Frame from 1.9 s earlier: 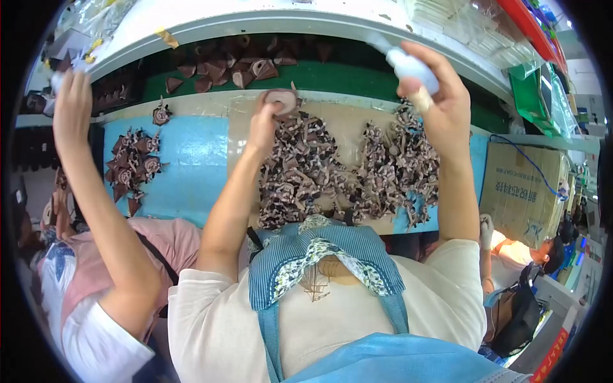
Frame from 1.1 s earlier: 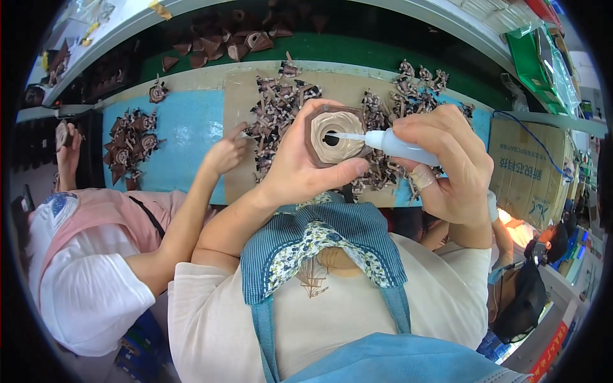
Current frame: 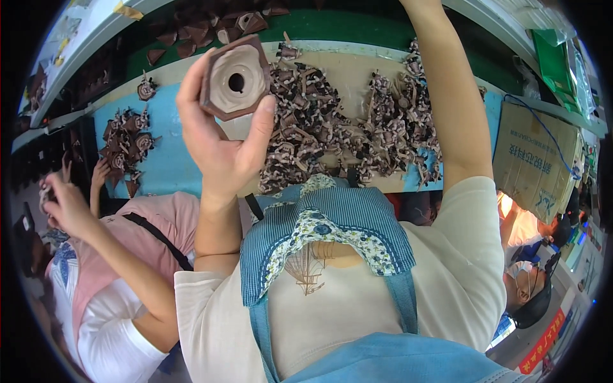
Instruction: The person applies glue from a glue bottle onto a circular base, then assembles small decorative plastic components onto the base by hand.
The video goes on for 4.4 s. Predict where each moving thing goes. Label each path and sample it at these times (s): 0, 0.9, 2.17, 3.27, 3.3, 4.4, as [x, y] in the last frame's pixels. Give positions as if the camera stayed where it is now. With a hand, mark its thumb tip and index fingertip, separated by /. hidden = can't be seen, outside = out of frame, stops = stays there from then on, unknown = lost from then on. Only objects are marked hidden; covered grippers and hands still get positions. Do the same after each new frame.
brown cone base with beige top: [236, 79] [289, 143] [348, 218] [347, 238] [344, 235] [161, 76]
small plastic figurine: hidden [346, 69] [377, 137] [357, 138] [356, 139] [166, 70]
left hand: [272, 100]/[217, 54] [335, 140]/[260, 89] [376, 197]/[369, 126] [342, 206]/[374, 156] [337, 203]/[371, 157] [277, 32]/[272, 28]
right hand: outside [346, 86]/[347, 70] [387, 179]/[391, 167] [384, 156]/[344, 151] [380, 152]/[338, 151] outside

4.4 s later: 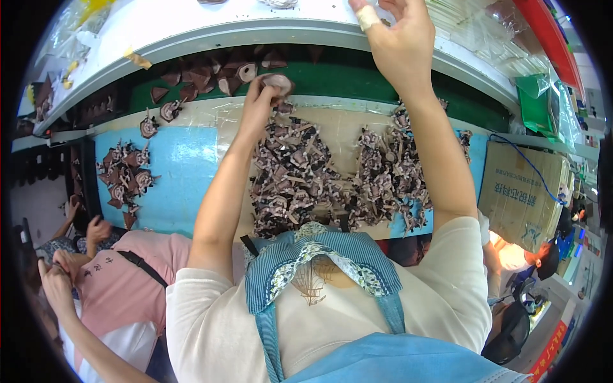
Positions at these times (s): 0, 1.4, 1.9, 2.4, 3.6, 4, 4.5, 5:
brown cone base with beige top: [275, 85] [288, 246] [228, 144] [248, 168] [340, 307] [339, 299] [343, 269] [270, 141]
small plastic figurine: hidden hidden hidden hidden [362, 333] [347, 348] [364, 302] [269, 136]
left hand: [279, 87]/[275, 80] [332, 216]/[306, 165] [255, 167]/[218, 115] [293, 153]/[237, 147] [362, 235]/[338, 192] [352, 225]/[335, 198] [352, 224]/[333, 177] [268, 147]/[275, 145]
right hand: outside [399, 155]/[412, 116] outside [296, 128]/[297, 111] [361, 236]/[368, 222] [356, 241]/[359, 231] [358, 230]/[356, 204] [352, 165]/[323, 139]

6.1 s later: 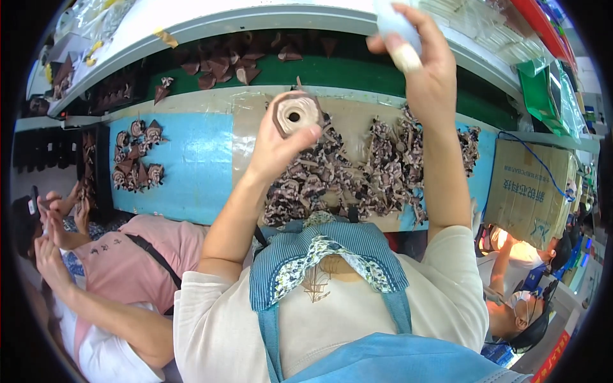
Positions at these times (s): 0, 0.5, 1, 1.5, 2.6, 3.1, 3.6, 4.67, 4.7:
white glue bottle: [396, 24] [410, 205] [407, 216] [402, 52] hidden hidden hidden hidden hidden
brown cone base with beige top: [297, 115] [341, 191] [339, 198] [302, 155] [293, 133] [332, 155] [360, 208] [351, 211] [350, 211]
small plastic figurine: hidden hidden hidden hidden [334, 109] [400, 153] [391, 220] [369, 221] [368, 219]
left hand: [315, 129]/[302, 97] [367, 223]/[348, 163] [366, 229]/[350, 173] [330, 176]/[299, 131] [333, 119]/[265, 133] [353, 195]/[328, 125] [375, 245]/[369, 181] [363, 242]/[363, 192] [363, 241]/[362, 192]
right hand: [388, 36]/[391, 10] [404, 216]/[409, 195] [407, 227]/[407, 207] [394, 39]/[394, 16] [328, 109]/[334, 108] [408, 165]/[398, 138] [395, 227]/[391, 219] [371, 227]/[363, 214] [370, 223]/[361, 209]

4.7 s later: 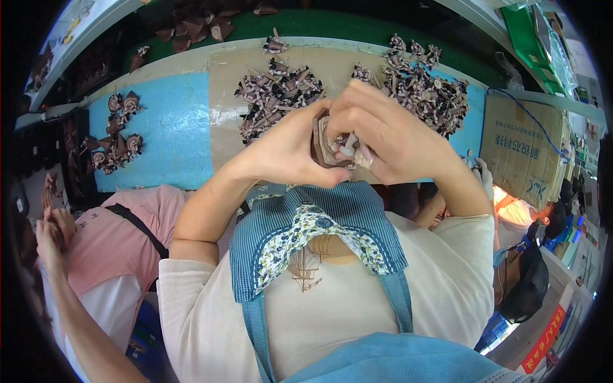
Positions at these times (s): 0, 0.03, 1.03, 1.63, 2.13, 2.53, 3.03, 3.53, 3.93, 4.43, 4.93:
brown cone base with beige top: [330, 142] [330, 142] [337, 113] [331, 100] [323, 112] [332, 152] [319, 160] [313, 153] [355, 169] [304, 168] [228, 123]
small plastic figurine: [351, 146] [349, 145] [352, 109] [338, 104] [333, 89] [326, 112] [325, 148] [321, 138] hidden hidden hidden
left hand: [347, 175]/[343, 122] [346, 175]/[342, 123] [355, 137]/[339, 86] [354, 116]/[336, 71] [356, 135]/[333, 83] [360, 190]/[360, 130] [336, 184]/[330, 132] [327, 174]/[316, 129] [381, 207]/[379, 156] [313, 207]/[337, 181] [260, 129]/[263, 126]
right hand: [354, 155]/[342, 136] [352, 151]/[339, 130] [350, 102]/[358, 103] [354, 84]/[358, 91] [344, 96]/[352, 93] [340, 138]/[353, 134] [329, 157]/[323, 135] [327, 146]/[308, 116] [387, 162]/[364, 134] [327, 176]/[311, 165] [327, 143]/[330, 131]

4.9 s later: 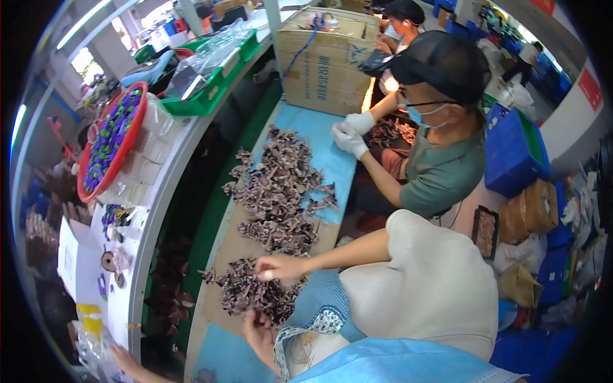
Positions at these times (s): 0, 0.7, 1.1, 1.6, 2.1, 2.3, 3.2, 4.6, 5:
white glue bottle: hidden hidden hidden hidden hidden hidden [135, 231] [228, 283] [227, 283]
brown cone base with beige top: [238, 328] [204, 351] stops
brown cone base with beige top: hidden hidden hidden hidden hidden hidden [204, 281] [220, 321] [219, 322]
left hand: [248, 312]/[250, 309] [293, 297]/[289, 295] [303, 307]/[301, 306] [284, 304]/[288, 305] [227, 285]/[221, 285] [215, 271]/[203, 268] [219, 273]/[195, 277] [239, 321]/[207, 307] [237, 322]/[207, 308]
right hand: [262, 280]/[259, 273] [311, 286]/[307, 283] [307, 286]/[307, 283] [300, 290]/[287, 288] [251, 270]/[249, 271] [223, 263]/[222, 263] [193, 270]/[188, 271] [218, 303]/[197, 302] [217, 301]/[196, 303]

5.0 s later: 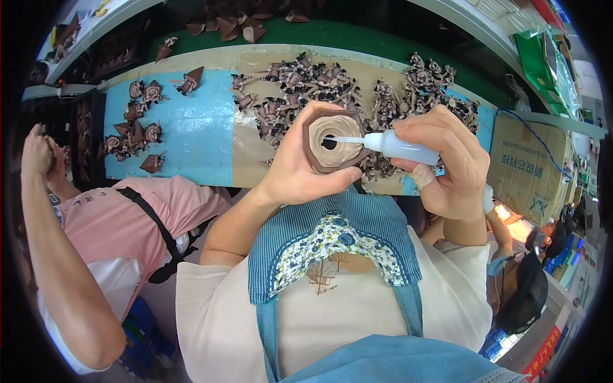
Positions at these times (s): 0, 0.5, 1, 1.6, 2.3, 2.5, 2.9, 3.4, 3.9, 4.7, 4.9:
white glue bottle: [404, 147] [416, 4] hidden hidden hidden hidden hidden hidden hidden hidden hidden
brown cone base with beige top: [333, 141] [315, 129] [279, 85] [325, 83] [317, 97] [315, 95] [320, 98] [294, 108] [308, 117] [363, 145] [364, 145]
small plastic figurine: hidden hidden hidden hidden hidden hidden hidden hidden [360, 102] [388, 147] [387, 152]
left hand: [357, 178]/[345, 112] [335, 151]/[313, 106] [298, 107]/[264, 61] [350, 100]/[313, 63] [353, 124]/[292, 77] [337, 119]/[312, 80] [342, 120]/[316, 87] [323, 126]/[297, 95] [340, 137]/[314, 102] [384, 175]/[371, 118] [386, 172]/[372, 117]
right hand: [402, 160]/[406, 134] [406, 1]/outside [370, 8]/outside [339, 97]/[343, 96] [356, 116]/[360, 100] [367, 113]/[365, 95] [363, 115]/[359, 108] [354, 123]/[344, 104] [359, 108]/[365, 96] [380, 161]/[390, 139] [381, 163]/[389, 144]

